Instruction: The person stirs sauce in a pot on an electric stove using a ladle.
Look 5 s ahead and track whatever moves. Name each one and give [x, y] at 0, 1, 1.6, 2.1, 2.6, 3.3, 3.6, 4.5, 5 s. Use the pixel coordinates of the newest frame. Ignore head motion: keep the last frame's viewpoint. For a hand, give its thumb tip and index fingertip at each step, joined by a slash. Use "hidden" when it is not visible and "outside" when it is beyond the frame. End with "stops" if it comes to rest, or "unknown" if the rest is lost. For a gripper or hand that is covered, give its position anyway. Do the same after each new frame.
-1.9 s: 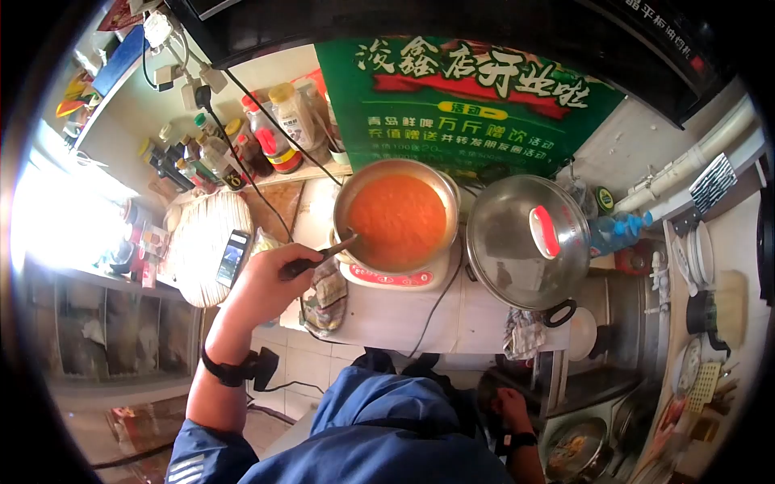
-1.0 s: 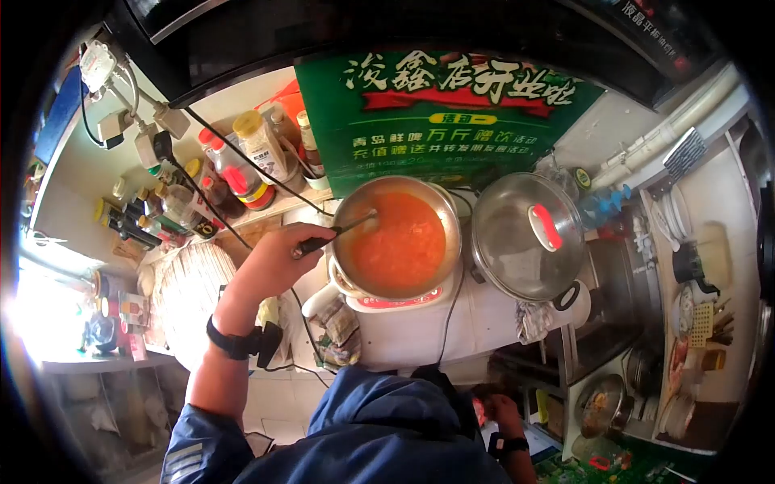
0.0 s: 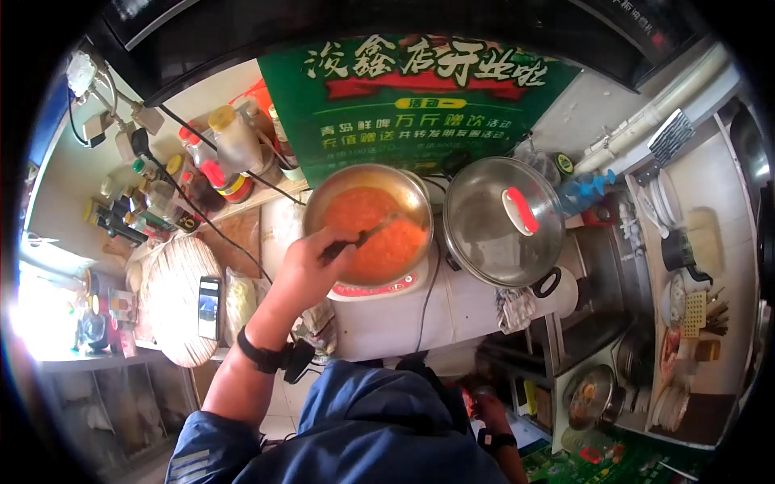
metal ladle with black handle: [362, 237] [383, 257] [356, 282] [353, 284] [349, 286] [311, 300] [315, 302] [315, 270] [333, 258]
left hand: [349, 249]/[349, 238] [371, 287]/[366, 273] [334, 312]/[332, 302] unknown
right hand: [477, 393]/[474, 399] [502, 375]/[498, 378] [502, 374]/[499, 371] unknown

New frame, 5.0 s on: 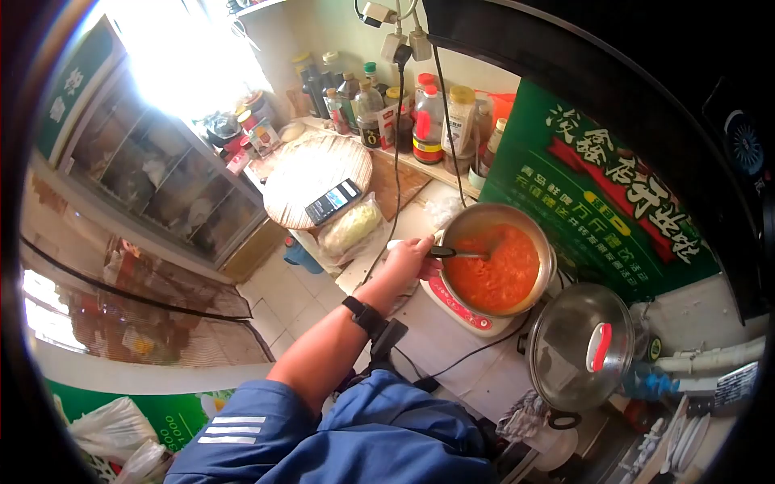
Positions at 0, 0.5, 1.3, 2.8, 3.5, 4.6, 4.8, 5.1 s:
metal ladle with black handle: [459, 254] [449, 291] [469, 291] [497, 235] [482, 266] [466, 271] [451, 287] [455, 289]
left hand: [432, 235]/[437, 250] [422, 316]/[431, 298] [437, 309]/[447, 292] [487, 240]/[488, 233] [446, 272]/[462, 270] [438, 286]/[451, 266] [410, 306]/[427, 286] [417, 310]/[431, 291]
right hand: [483, 433]/[486, 425] [478, 443]/[482, 434] [463, 459]/[465, 453] [454, 462]/[454, 461] [418, 458]/[416, 455] [414, 451]/[417, 450] [423, 450]/[422, 451] [427, 459]/[430, 454]

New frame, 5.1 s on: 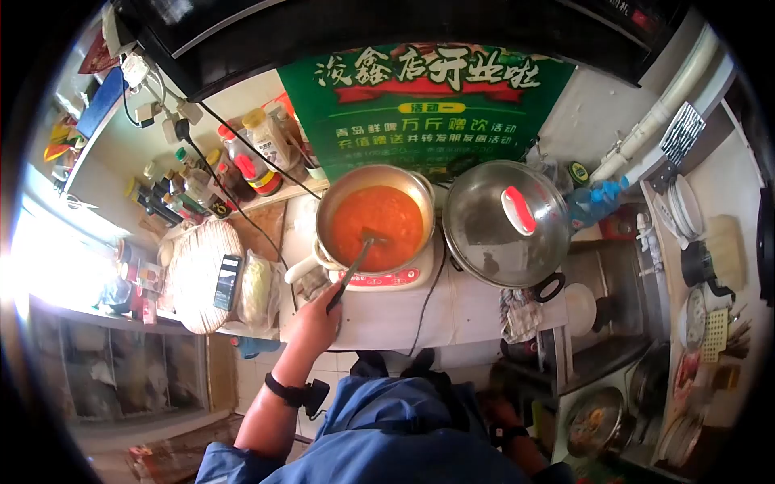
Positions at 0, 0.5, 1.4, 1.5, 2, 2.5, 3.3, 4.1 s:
metal ladle with black handle: [351, 270] [348, 258] [349, 249] [352, 241] [366, 227] [366, 267] [363, 254] [343, 284]
left hand: [337, 310]/[335, 286] [332, 298]/[331, 275] [338, 281]/[335, 259] [343, 274]/[340, 254] [359, 254]/[356, 234] [349, 301]/[347, 282] [353, 285]/[350, 265] [328, 315]/[327, 294]

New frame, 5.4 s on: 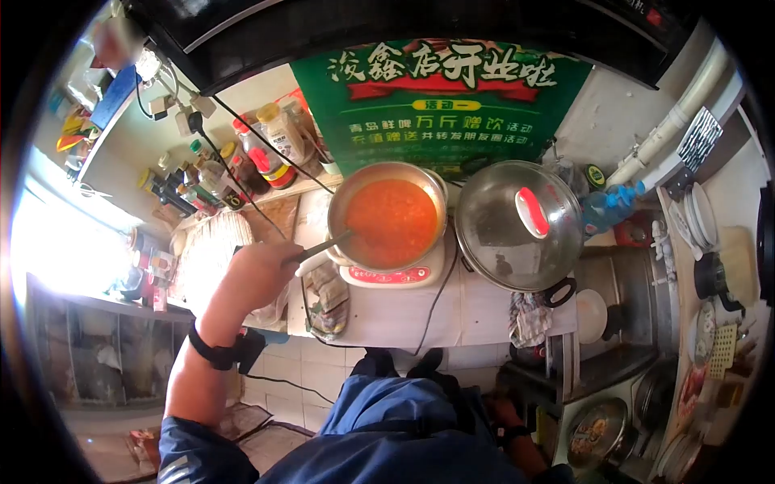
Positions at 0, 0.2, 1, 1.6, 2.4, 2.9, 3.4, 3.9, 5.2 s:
metal ladle with black handle: [316, 249] [306, 248] [359, 190] [363, 205] [343, 248] [371, 241] [364, 259] [356, 268] [361, 243]
left hand: [295, 265]/[298, 257] [285, 260]/[287, 254] [326, 197]/[341, 187] [346, 219]/[351, 209] [320, 277]/[325, 256] [354, 264]/[355, 247] [344, 294]/[344, 274] [338, 305]/[338, 281] [349, 272]/[349, 253]
right hand: [485, 414]/[485, 409] [483, 411]/[483, 408] [442, 438]/[444, 435] [433, 434]/[439, 429] [457, 415]/[457, 414] [471, 417]/[470, 412] [484, 406]/[483, 408] [487, 413]/[488, 414] [485, 409]/[485, 408]

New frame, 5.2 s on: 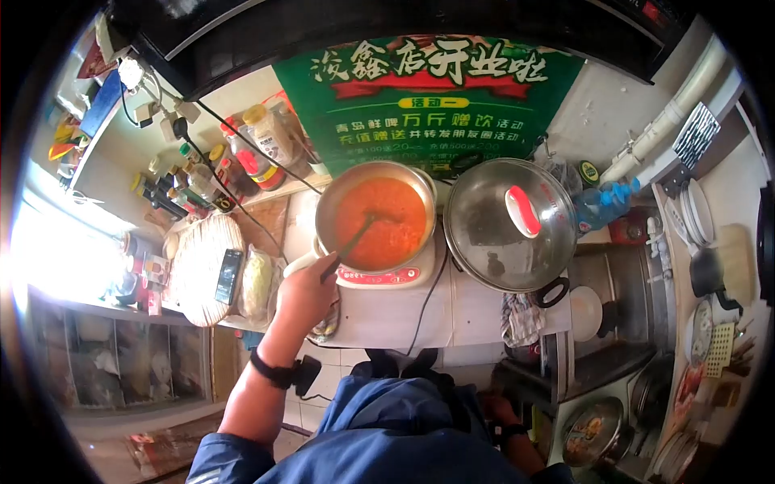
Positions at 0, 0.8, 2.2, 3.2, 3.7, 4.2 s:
metal ladle with black handle: [346, 247] [353, 260] [332, 250] [325, 257] [331, 238] [331, 249]
left hand: [335, 276]/[335, 257] [337, 296]/[336, 276] [320, 282]/[320, 261] [310, 289]/[310, 271] [316, 269]/[316, 250] [312, 281]/[314, 263]

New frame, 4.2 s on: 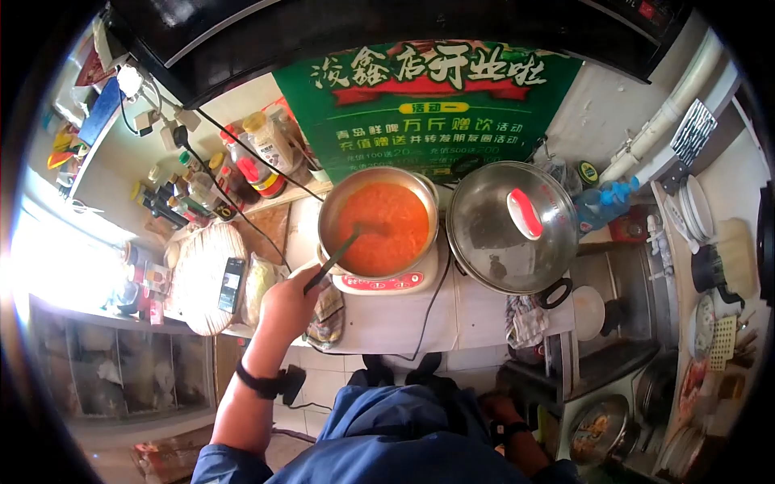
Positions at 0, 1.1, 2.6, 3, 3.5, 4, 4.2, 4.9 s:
metal ladle with black handle: [335, 257] [348, 272] [354, 227] [374, 268] [384, 222] [402, 209] [391, 196] [370, 205]
left hand: [318, 289]/[318, 271] [337, 310]/[353, 283] [294, 293]/[293, 267] [306, 284]/[303, 259] stops
right hand: [484, 409]/[484, 408] [359, 318]/[365, 291] [367, 247]/[376, 233] [382, 284]/[391, 267] [402, 246]/[404, 228] [424, 220]/[419, 203] [407, 202]/[403, 189] [372, 200]/[380, 195]

